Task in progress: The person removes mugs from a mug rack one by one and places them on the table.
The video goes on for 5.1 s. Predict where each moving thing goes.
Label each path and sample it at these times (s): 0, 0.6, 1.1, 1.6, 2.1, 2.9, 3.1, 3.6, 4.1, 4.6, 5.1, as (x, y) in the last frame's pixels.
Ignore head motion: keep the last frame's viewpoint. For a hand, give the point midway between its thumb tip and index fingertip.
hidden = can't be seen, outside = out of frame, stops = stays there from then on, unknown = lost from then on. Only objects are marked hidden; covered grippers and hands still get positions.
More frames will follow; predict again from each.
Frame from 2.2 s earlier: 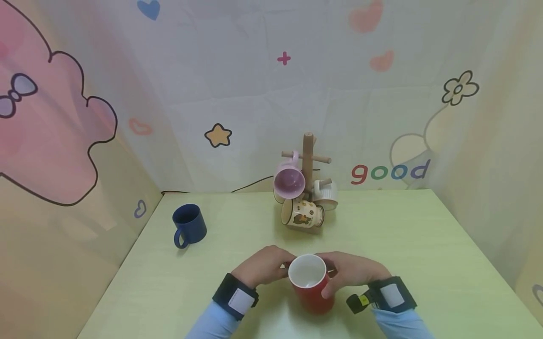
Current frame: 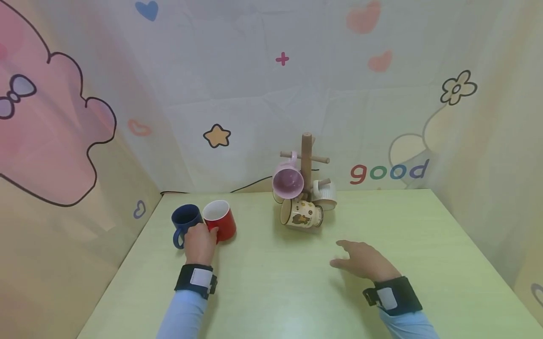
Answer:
red mug with white interior: (219, 220) (217, 224) (217, 224) (210, 213) stops
pink mug: (288, 179) (288, 179) (288, 179) (288, 179) (288, 179) (288, 179) (288, 179) (288, 179) (288, 179) (292, 180) (298, 183)
left hand: (222, 227) (221, 230) (221, 229) (219, 221) (248, 205) (273, 173) (279, 165) (289, 156) (289, 157) (289, 160) (290, 164)

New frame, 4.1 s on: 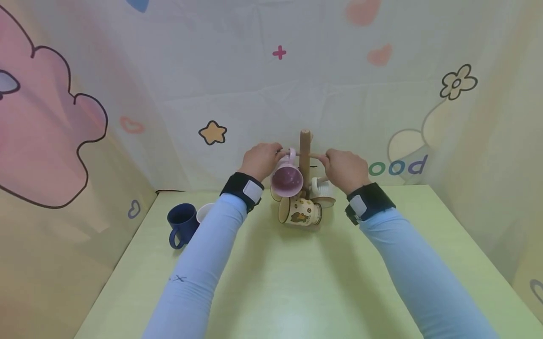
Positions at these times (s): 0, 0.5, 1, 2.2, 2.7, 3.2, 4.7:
pink mug: (287, 177) (291, 178) (297, 181) (305, 185) (296, 188) (294, 188) (313, 181)
left hand: (287, 154) (287, 158) (289, 162) (292, 159) (289, 145) (295, 146) (286, 154)
right hand: (324, 162) (326, 158) (326, 154) (331, 152) (301, 167) (298, 170) (318, 166)

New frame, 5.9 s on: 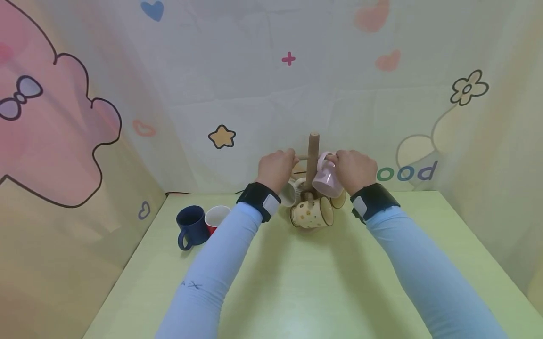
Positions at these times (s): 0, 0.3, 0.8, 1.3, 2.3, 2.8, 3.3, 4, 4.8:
pink mug: (327, 178) (328, 177) (328, 177) (330, 177) (331, 173) (331, 174) (332, 174) (347, 171) (361, 191)
left hand: (297, 162) (298, 164) (297, 164) (293, 168) (283, 221) (281, 224) (282, 226) (282, 233) (283, 243)
right hand: (333, 161) (333, 160) (334, 159) (342, 161) (337, 174) (333, 173) (335, 170) (351, 168) (365, 188)

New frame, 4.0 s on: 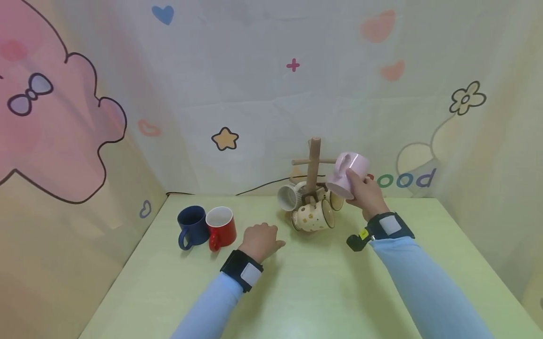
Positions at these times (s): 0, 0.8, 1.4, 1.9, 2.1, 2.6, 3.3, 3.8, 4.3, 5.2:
pink mug: (348, 175) (362, 195) (350, 224) (326, 237) (320, 240) (314, 244) (310, 244) (285, 231) (261, 222) (252, 224)
left hand: (282, 236) (283, 245) (288, 248) (302, 250) (305, 253) (303, 259) (296, 253) (277, 238) (259, 228) (252, 229)
right hand: (351, 172) (365, 192) (351, 222) (331, 237) (325, 241) (318, 245) (316, 246) (326, 260) (331, 267) (329, 262)

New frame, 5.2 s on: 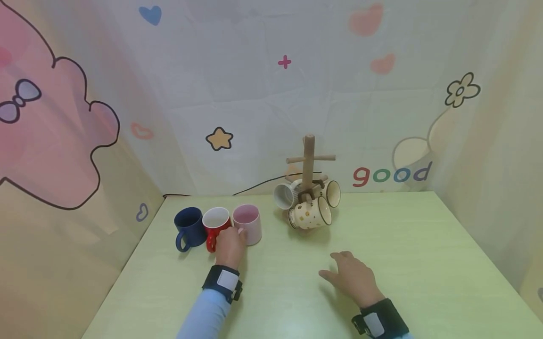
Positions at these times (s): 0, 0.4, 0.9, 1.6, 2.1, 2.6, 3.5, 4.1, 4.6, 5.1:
left hand: (250, 229) (250, 231) (249, 229) (257, 213) (276, 204) (285, 196) (289, 190) (293, 185) (292, 186) (293, 189)
right hand: (327, 259) (326, 260) (326, 259) (329, 253) (329, 239) (317, 207) (314, 200) (327, 202) (331, 200) (331, 197)

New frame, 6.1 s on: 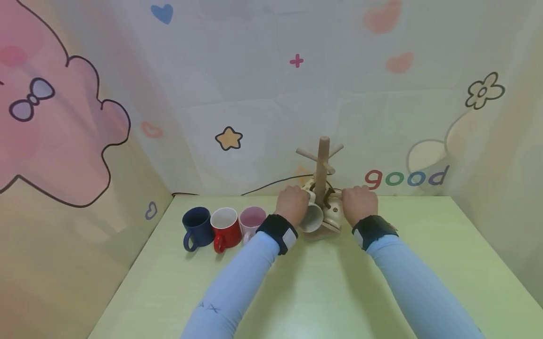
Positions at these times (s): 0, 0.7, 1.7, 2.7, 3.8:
left hand: (305, 198) (306, 199) (306, 200) (304, 202) (302, 247)
right hand: (345, 198) (344, 197) (345, 197) (348, 197) (347, 211)

